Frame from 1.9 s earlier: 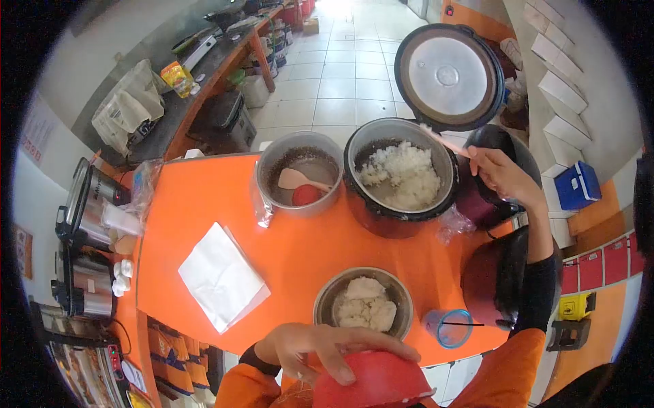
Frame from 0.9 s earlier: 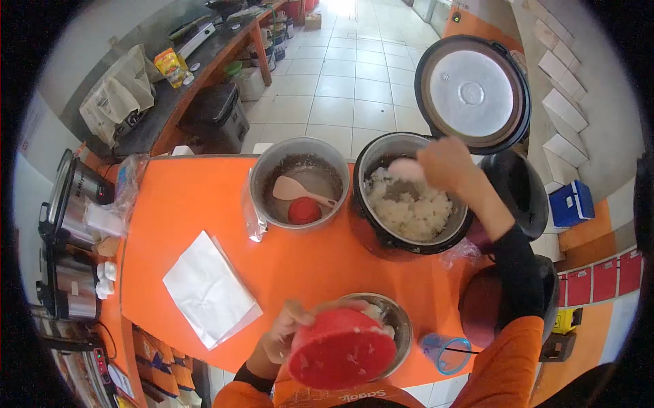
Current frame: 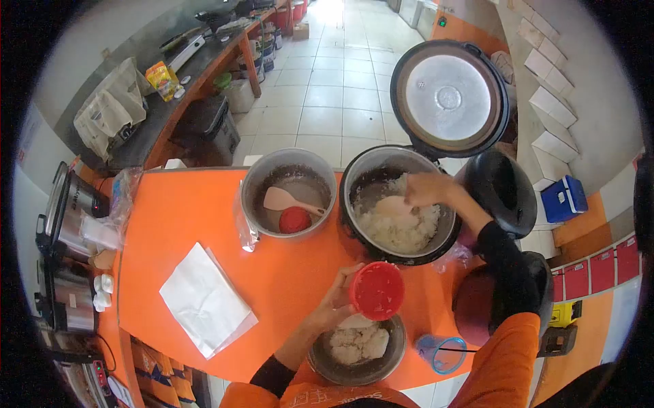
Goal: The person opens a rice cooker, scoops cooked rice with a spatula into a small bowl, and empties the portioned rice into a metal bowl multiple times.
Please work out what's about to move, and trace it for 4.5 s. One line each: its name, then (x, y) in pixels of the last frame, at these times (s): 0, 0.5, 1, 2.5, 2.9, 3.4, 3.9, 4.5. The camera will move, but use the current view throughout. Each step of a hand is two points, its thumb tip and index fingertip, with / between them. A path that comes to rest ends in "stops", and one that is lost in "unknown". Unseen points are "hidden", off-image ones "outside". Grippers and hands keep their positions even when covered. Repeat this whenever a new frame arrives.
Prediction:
small red bowl: (377, 291) (374, 286) (374, 194) (377, 188) (368, 186) (382, 183) (392, 185) (368, 173)
pink rice paddle: (399, 206) (396, 223) (461, 183) (421, 202) (377, 217) (457, 194) (425, 207) (374, 205)
left hand: (358, 312)/(361, 266) (356, 305)/(356, 259) (367, 206)/(353, 171) (355, 187)/(358, 157) (337, 189)/(346, 157) (372, 194)/(362, 154) (386, 179)/(382, 156) (336, 157)/(357, 154)
right hand: (412, 204)/(418, 200) (405, 219)/(405, 217) (467, 173)/(476, 184) (432, 192)/(439, 188) (387, 209)/(399, 213) (476, 197)/(478, 197) (438, 247)/(446, 223) (388, 204)/(395, 196)

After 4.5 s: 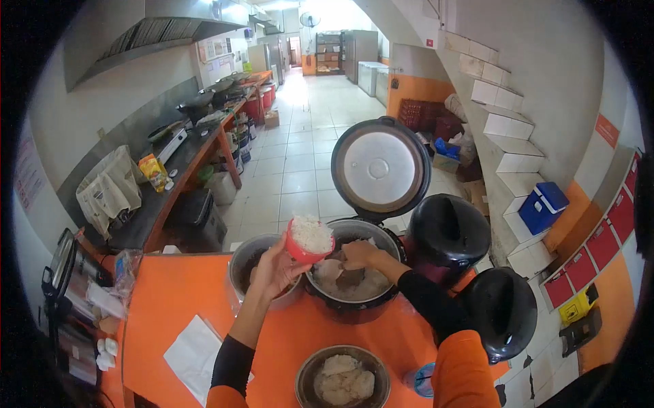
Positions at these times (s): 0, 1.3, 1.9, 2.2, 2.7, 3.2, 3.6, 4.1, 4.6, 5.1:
small red bowl: (309, 242) (335, 243) (333, 239) (328, 235) (321, 233) (321, 246) (333, 322) outside outside outside
pink rice paddle: (333, 268) (373, 229) (354, 231) (341, 237) (336, 232) (356, 227) (370, 255) (370, 261) (375, 259) (382, 262)
left hand: (282, 234)/(301, 230) (320, 240)/(324, 226) (325, 244)/(325, 225) (334, 251)/(315, 222) (330, 252)/(307, 231) (320, 262)/(301, 237) (304, 357)/(298, 304) outside outside outside
right hand: (344, 265)/(350, 258) (387, 248)/(396, 242) (373, 244)/(375, 252) (354, 255)/(355, 267) (358, 245)/(356, 258) (371, 241)/(370, 255) (380, 262)/(388, 268) (385, 264)/(400, 277) (390, 260)/(408, 276) (398, 263)/(413, 278)

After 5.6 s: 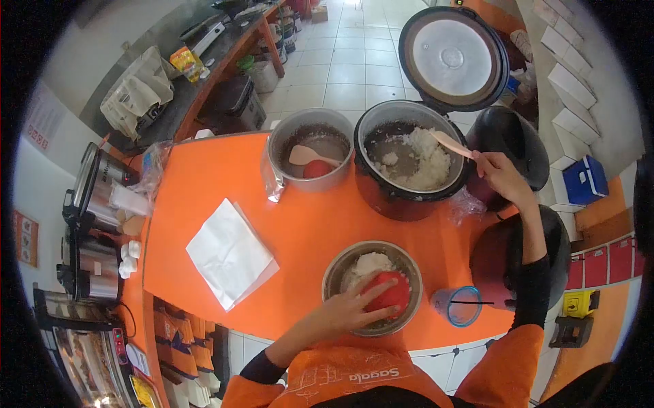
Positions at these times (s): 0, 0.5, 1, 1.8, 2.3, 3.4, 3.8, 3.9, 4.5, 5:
small red bowl: (386, 292) (373, 291) (380, 283) (331, 225) hidden hidden hidden hidden (354, 122) (403, 121)
pink rice paddle: (455, 146) (456, 131) (418, 140) (424, 167) (442, 157) (400, 153) (409, 169) (402, 171) (440, 137) (430, 124)
left hand: (371, 321)/(397, 308) (357, 311)/(383, 307) (363, 305)/(384, 294) (331, 254)/(325, 220) unknown
right hand: (474, 152)/(483, 175) (473, 138)/(483, 158) (428, 145)/(428, 142) (440, 173)/(434, 167) (460, 151)/(456, 145) (424, 161)/(425, 156) (421, 161)/(424, 165) (411, 165)/(415, 169) (446, 132)/(445, 145) (444, 155)/(449, 138)

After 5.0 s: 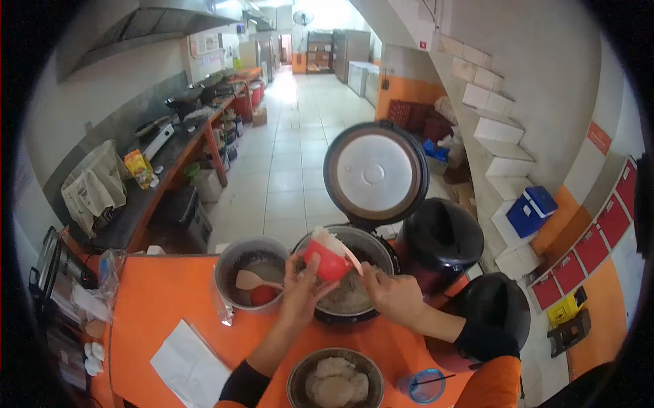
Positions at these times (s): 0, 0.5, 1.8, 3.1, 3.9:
small red bowl: (326, 259) (302, 263) (312, 256) (326, 242) (319, 248)
pink rice paddle: (350, 256) (368, 259) (354, 235) (360, 227) (335, 255)
left hand: (315, 258)/(310, 252) (271, 257)/(293, 252) (307, 266)/(297, 239) (318, 255)/(310, 223) (331, 274)/(310, 247)
right hand: (367, 281)/(369, 264) (385, 254)/(390, 251) (372, 253)/(377, 249) (373, 251)/(376, 256) (348, 283)/(350, 286)

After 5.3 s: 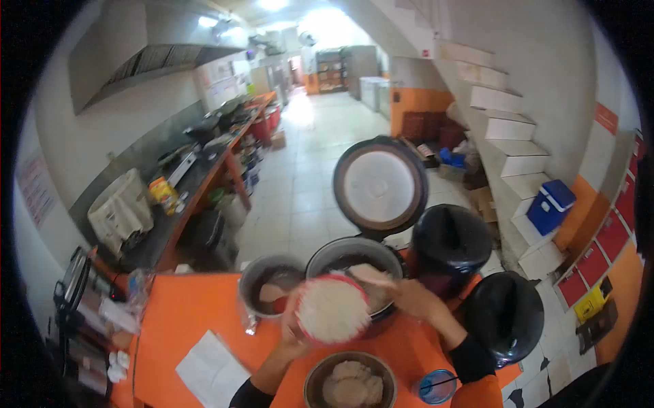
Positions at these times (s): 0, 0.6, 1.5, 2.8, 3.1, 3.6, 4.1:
small red bowl: (332, 310) outside (345, 395) (298, 396) (266, 392) (272, 393) (277, 393)
pink rice paddle: (373, 277) (386, 298) (410, 341) (365, 405) (337, 402) (340, 388) (343, 387)
left hand: (317, 335)/(311, 281) outside outside/(362, 399) outside/(293, 383) (273, 396)/(251, 385) (286, 403)/(259, 391) (288, 403)/(263, 392)
right hand: (385, 291)/(389, 292) (399, 295)/(409, 286) (433, 347)/(437, 336) outside/(381, 404) (346, 402)/(348, 400) (344, 384)/(347, 381) (350, 373)/(353, 369)

